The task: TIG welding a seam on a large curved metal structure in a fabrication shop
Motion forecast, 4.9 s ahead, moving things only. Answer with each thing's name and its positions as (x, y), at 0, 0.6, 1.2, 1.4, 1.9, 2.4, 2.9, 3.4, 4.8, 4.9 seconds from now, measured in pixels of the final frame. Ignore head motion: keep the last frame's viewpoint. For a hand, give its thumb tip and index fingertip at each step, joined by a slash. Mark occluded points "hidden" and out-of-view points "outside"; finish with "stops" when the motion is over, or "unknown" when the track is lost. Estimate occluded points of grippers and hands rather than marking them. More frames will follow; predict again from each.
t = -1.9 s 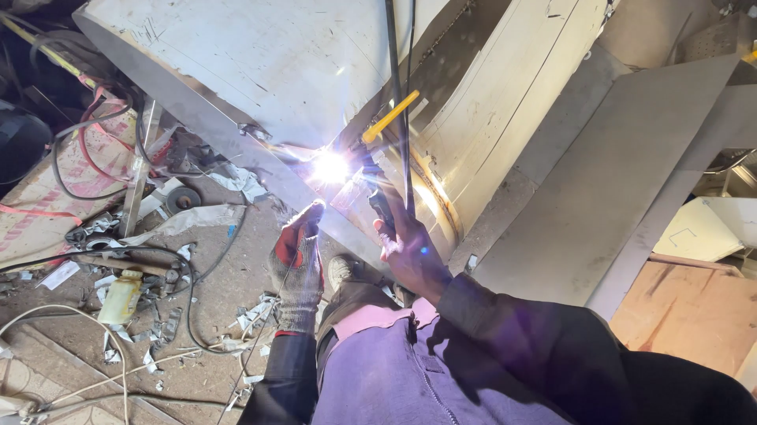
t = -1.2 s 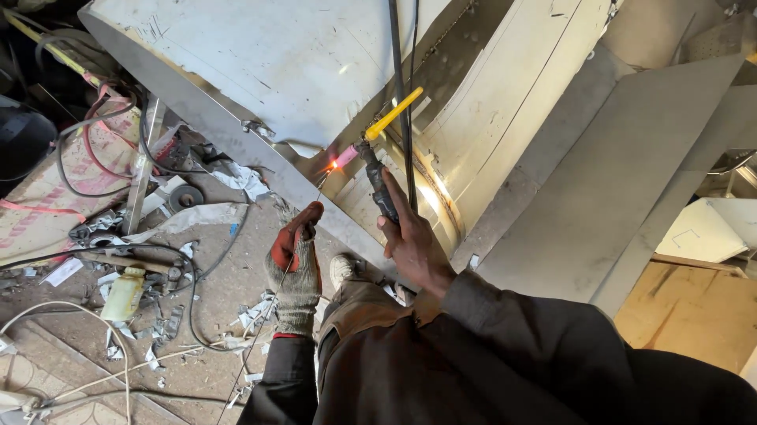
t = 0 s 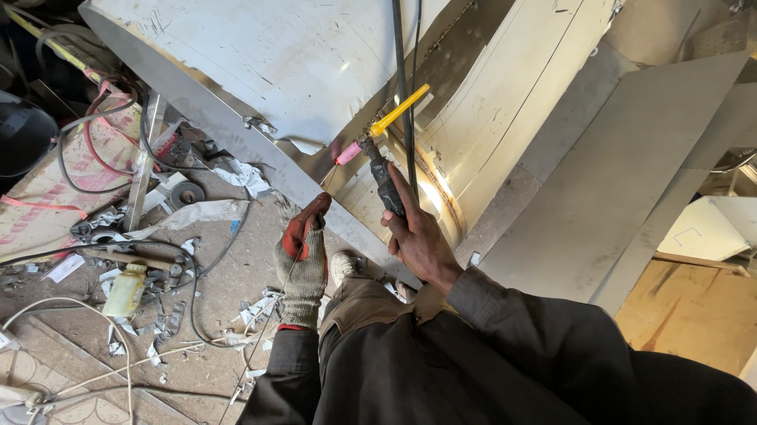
left hand: (321, 225)/(327, 216) (314, 224)/(319, 201) (308, 222)/(321, 201) (305, 223)/(318, 202) (308, 223)/(315, 203) (309, 219)/(322, 199) (311, 224)/(322, 204) (308, 219)/(321, 202) (309, 221)/(316, 206) (312, 222)/(315, 218)
right hand: (389, 213)/(390, 166) (395, 237)/(385, 179) (389, 216)/(387, 169) (388, 218)/(384, 171) (386, 218)/(383, 172) (383, 219)/(378, 171) (382, 221)/(378, 176) (387, 217)/(383, 171) (383, 217)/(378, 174) (382, 217)/(377, 175)

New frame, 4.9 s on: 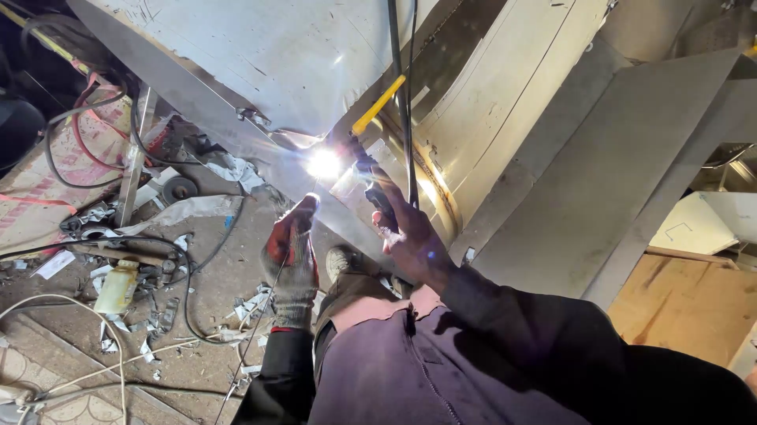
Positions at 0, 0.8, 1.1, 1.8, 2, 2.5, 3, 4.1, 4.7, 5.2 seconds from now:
left hand: (308, 216)/(311, 212) (298, 217)/(313, 201) (297, 215)/(312, 200) (296, 217)/(310, 201) (297, 216)/(310, 199) (298, 217)/(311, 202) (303, 229)/(311, 204) (293, 222)/(306, 204) (299, 215)/(308, 202) (295, 223)/(301, 207)
right hand: (379, 211)/(374, 168) (380, 214)/(376, 167) (379, 214)/(374, 169) (376, 215)/(371, 168) (378, 216)/(373, 169) (374, 216)/(367, 169) (375, 217)/(368, 170) (376, 219)/(370, 174) (372, 220)/(367, 174) (385, 249)/(358, 193)

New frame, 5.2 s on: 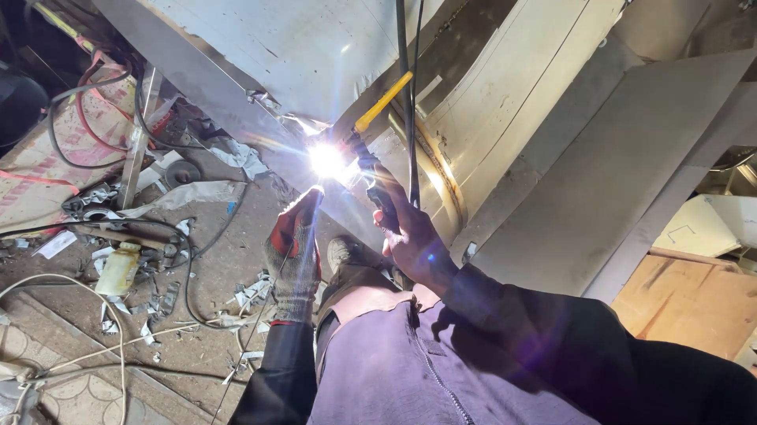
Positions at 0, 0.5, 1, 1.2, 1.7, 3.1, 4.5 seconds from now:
right hand: (393, 241)/(369, 183) (383, 212)/(379, 164) stops

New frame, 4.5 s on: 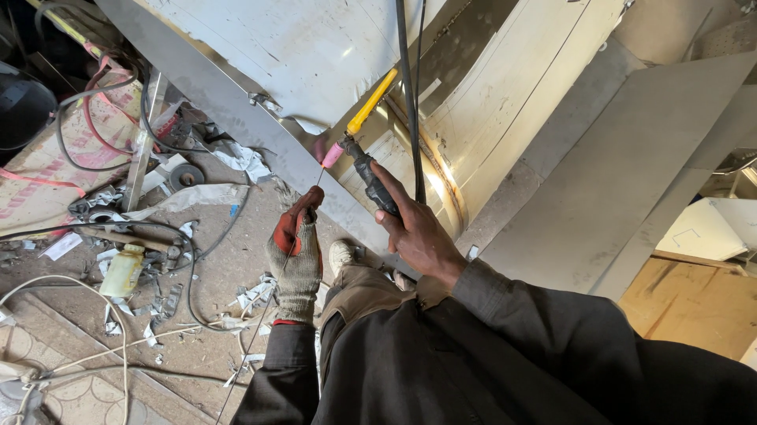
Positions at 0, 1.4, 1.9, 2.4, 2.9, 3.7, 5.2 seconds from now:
TIG torch with pink nozzle and yellow cap: (362, 161) (427, 120) (538, 68) (532, 44) (513, 42) (490, 45) (466, 34)
thin metal filler rod: (280, 268) (309, 268) (377, 231) (405, 200) (409, 208) (393, 177) (387, 177)
left hand: (307, 210)/(318, 195) (336, 167)/(339, 162) (416, 130)/(418, 124) (459, 97)/(449, 84) (438, 119)/(441, 121) (421, 102)/(420, 101) (419, 99)/(412, 86)
right hand: (380, 211)/(371, 164) (440, 164)/(443, 117) (543, 102)/(551, 55) (553, 82)/(540, 39) (529, 79)/(521, 38) (503, 81)/(499, 45) (471, 93)/(470, 38)

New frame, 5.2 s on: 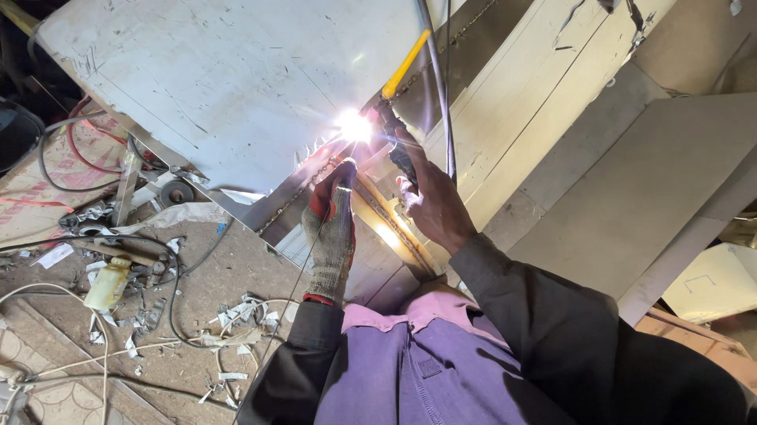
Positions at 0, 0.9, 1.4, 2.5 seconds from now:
left hand: (344, 184)/(341, 167) (345, 171)/(349, 162) (349, 165)/(349, 163) (339, 183)/(348, 171)

